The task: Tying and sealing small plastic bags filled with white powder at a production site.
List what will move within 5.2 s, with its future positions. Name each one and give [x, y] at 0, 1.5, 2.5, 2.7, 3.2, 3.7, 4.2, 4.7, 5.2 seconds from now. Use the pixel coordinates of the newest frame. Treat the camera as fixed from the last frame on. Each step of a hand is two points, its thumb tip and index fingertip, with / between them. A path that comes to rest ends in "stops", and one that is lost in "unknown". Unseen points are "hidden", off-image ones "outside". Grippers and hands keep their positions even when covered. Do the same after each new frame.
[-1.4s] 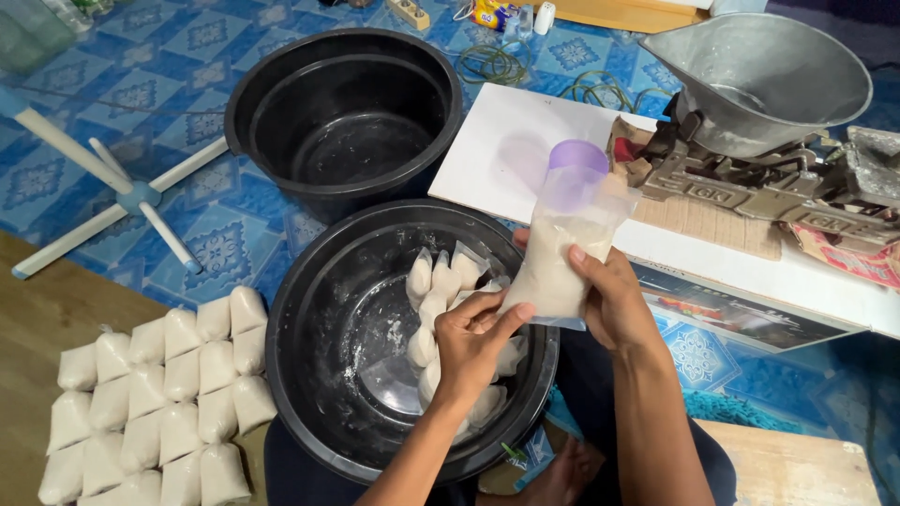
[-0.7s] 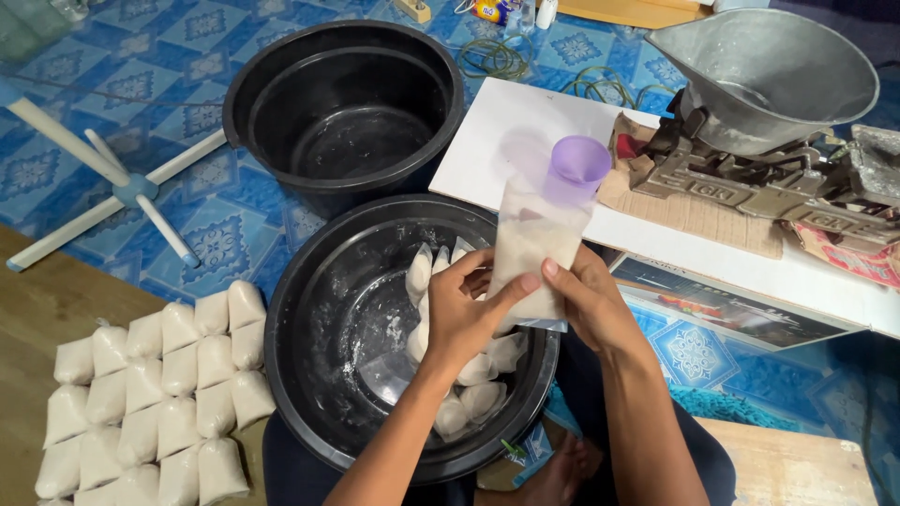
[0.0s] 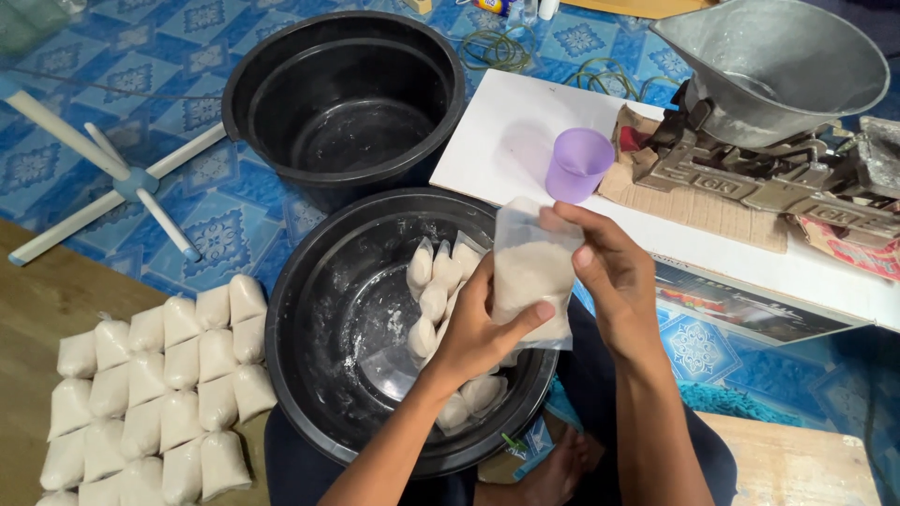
small clear plastic bag of white powder: [533, 281] [516, 359] [523, 391] [516, 405] [510, 427] [513, 434] [514, 383] [508, 341] [507, 346]
left hand: [556, 308]/[528, 256] [531, 395]/[531, 352] [544, 421]/[534, 400] [547, 422]/[509, 414] [535, 448]/[497, 425] [535, 458]/[494, 432] [535, 432]/[565, 332] [541, 380]/[515, 304] [534, 398]/[542, 325]
right hand: [573, 249]/[557, 208] [559, 447]/[576, 356] [556, 395]/[605, 421] [551, 399]/[616, 430] [572, 440]/[624, 455] [585, 453]/[641, 469] [548, 414]/[579, 454] [505, 358]/[519, 417] [599, 346]/[583, 305]

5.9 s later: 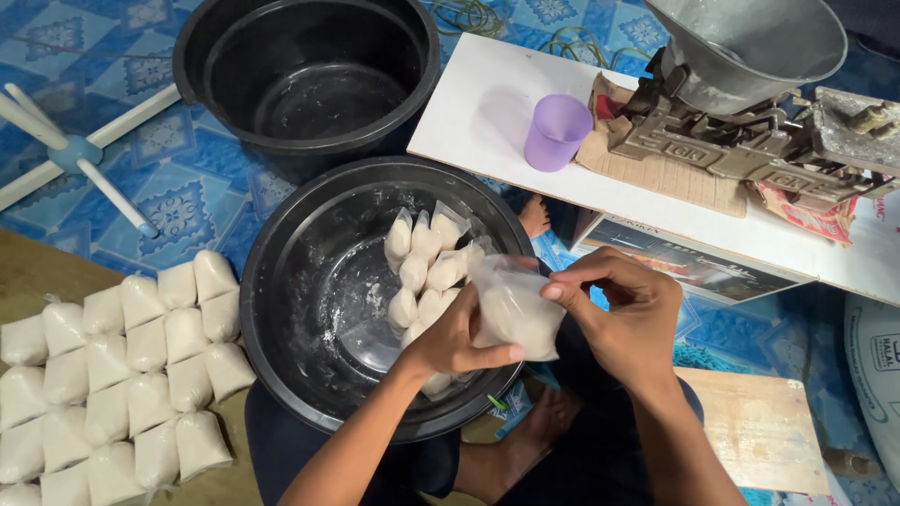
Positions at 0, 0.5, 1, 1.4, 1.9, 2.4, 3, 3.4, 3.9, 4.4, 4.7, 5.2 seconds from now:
small clear plastic bag of white powder: [520, 309] [516, 312] [534, 333] [515, 319] [526, 350] [519, 353] [518, 363] [516, 376] [523, 389] [519, 342] [514, 317] [550, 296]
left hand: [531, 367]/[538, 272] [550, 366]/[548, 291] [569, 360]/[561, 315] [539, 366]/[529, 302] [534, 391]/[534, 336] [538, 406]/[547, 314] [530, 407]/[522, 364] [520, 417]/[519, 374] [520, 428]/[521, 379] [540, 377]/[533, 333] [547, 350]/[534, 308] [552, 294]/[547, 269]
right hand: [540, 286]/[555, 279] [520, 280]/[534, 270] [511, 284]/[525, 255] [556, 352]/[552, 267] [542, 410]/[603, 377] [559, 373]/[597, 394] [539, 371]/[601, 390] [556, 401]/[606, 410] [578, 412]/[630, 426] [576, 396]/[556, 311] [539, 321]/[541, 299] [553, 284]/[556, 283]

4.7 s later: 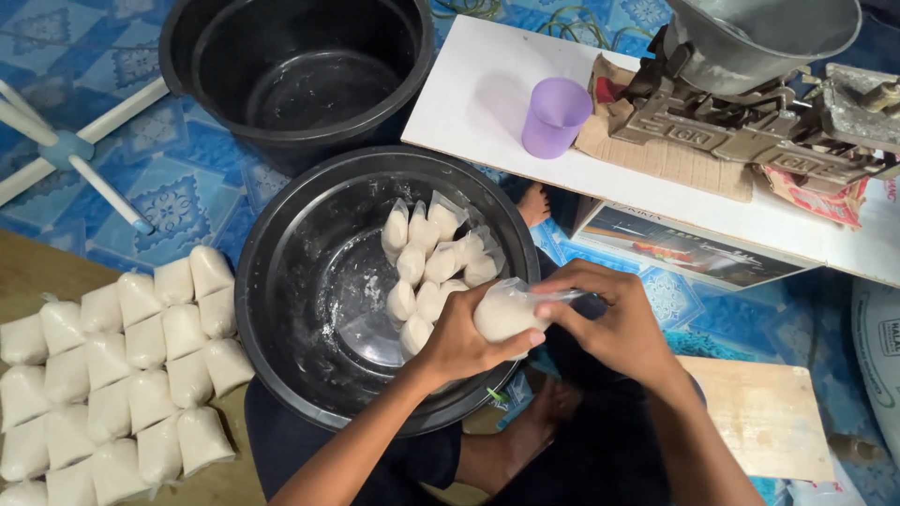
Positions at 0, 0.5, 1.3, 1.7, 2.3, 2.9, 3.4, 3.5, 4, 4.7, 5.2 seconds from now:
small clear plastic bag of white powder: [509, 311] [546, 289] [543, 294] [540, 319] [530, 354] [530, 381] [525, 394] [524, 393] [522, 322] [541, 271] [544, 279]
left hand: [543, 344]/[530, 301] [548, 286]/[543, 260] [567, 342]/[563, 281] [561, 360]/[543, 321] [546, 398]/[542, 352] [537, 426]/[535, 370] [524, 437]/[528, 378] [524, 436]/[529, 378] [544, 353]/[529, 322] [560, 294]/[540, 230] [526, 267]/[534, 259]
right hand: [533, 316]/[536, 292] [549, 276]/[553, 275] [562, 284]/[564, 285] [577, 349]/[592, 303] [533, 369]/[593, 374] [549, 375]/[615, 393] [561, 392]/[616, 397] [559, 391]/[622, 397] [582, 336]/[562, 283] [556, 262]/[556, 259] [561, 266]/[565, 259]

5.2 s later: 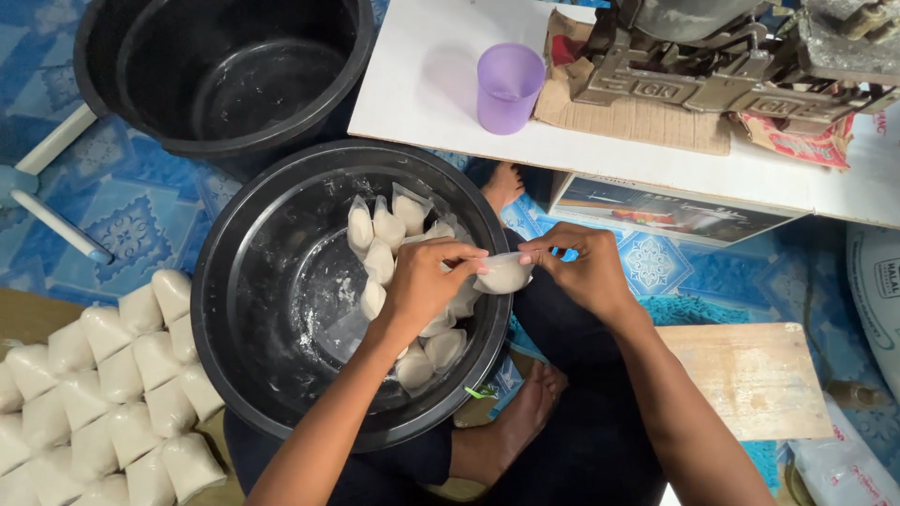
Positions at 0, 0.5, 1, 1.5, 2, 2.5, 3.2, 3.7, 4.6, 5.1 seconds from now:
small clear plastic bag of white powder: [502, 274] [518, 274] [512, 277] [508, 279] [505, 288] [506, 310] [509, 315] [488, 336] [477, 340] [476, 281]
left hand: [482, 263]/[489, 254] [518, 297]/[489, 248] [492, 283]/[476, 258] [489, 281]/[481, 264] [484, 282]/[479, 271] [490, 299]/[476, 300] [491, 315]/[469, 321] [475, 338]/[453, 348] [459, 342]/[455, 339] [484, 253]/[480, 262]
right hand: [518, 257]/[522, 250] [513, 265]/[516, 257] [521, 265]/[523, 259] [509, 305]/[519, 266] [524, 277]/[534, 280] [524, 299]/[542, 305] [530, 306]/[540, 310] [496, 328]/[525, 351] [503, 353]/[522, 354] [475, 309]/[479, 310]

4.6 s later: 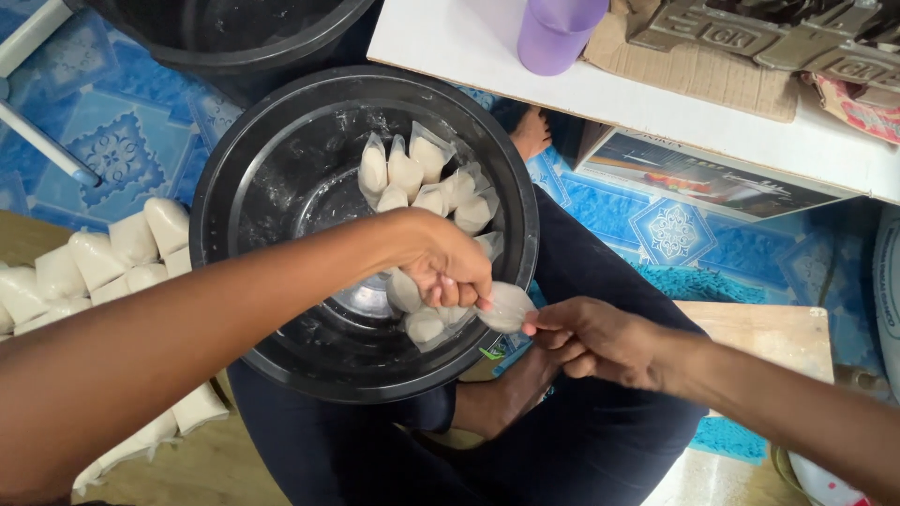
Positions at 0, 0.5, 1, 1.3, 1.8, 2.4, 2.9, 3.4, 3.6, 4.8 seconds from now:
small clear plastic bag of white powder: [506, 306] [516, 246] [557, 341] [607, 455] [519, 252] [539, 276] [530, 279] [504, 277] [505, 258] [527, 243]
left hand: [486, 307]/[481, 304] [527, 214]/[519, 223] [650, 340]/[704, 489] outside/[536, 469] [465, 251]/[467, 239] [504, 259]/[462, 292] [508, 268]/[459, 285] [519, 245]/[477, 266] [531, 227]/[496, 238] [511, 222]/[492, 249]
right hand: [532, 323]/[555, 326] [513, 277]/[519, 279] [569, 275]/[577, 316] [590, 377]/[576, 359] [575, 226]/[598, 239] [569, 261]/[601, 283] [562, 266]/[569, 280] [533, 285]/[523, 295] [520, 278]/[512, 277] [564, 211]/[562, 227]

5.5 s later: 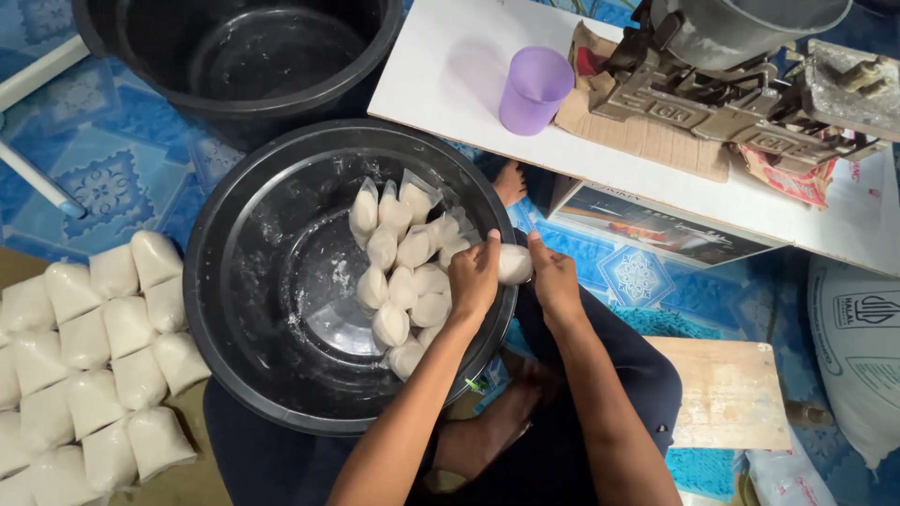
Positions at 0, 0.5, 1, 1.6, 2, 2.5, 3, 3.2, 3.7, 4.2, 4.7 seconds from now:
left hand: [493, 237]/[499, 269] [502, 234]/[496, 262] [503, 237]/[495, 277] [510, 244]/[513, 247] [502, 248]/[508, 227] [507, 251]/[509, 242] [512, 257]/[516, 251] [518, 255]/[530, 239] [515, 251]/[516, 249] [517, 256]/[521, 259] [518, 261]/[526, 257]
right hand: [531, 237]/[520, 266] [528, 234]/[532, 270] [535, 232]/[545, 270] [548, 228]/[523, 250] [529, 251]/[518, 235] [523, 245]/[540, 228] [518, 250]/[520, 246] [521, 249]/[522, 244] [515, 255]/[518, 246] [537, 247]/[527, 248] [536, 241]/[529, 243]

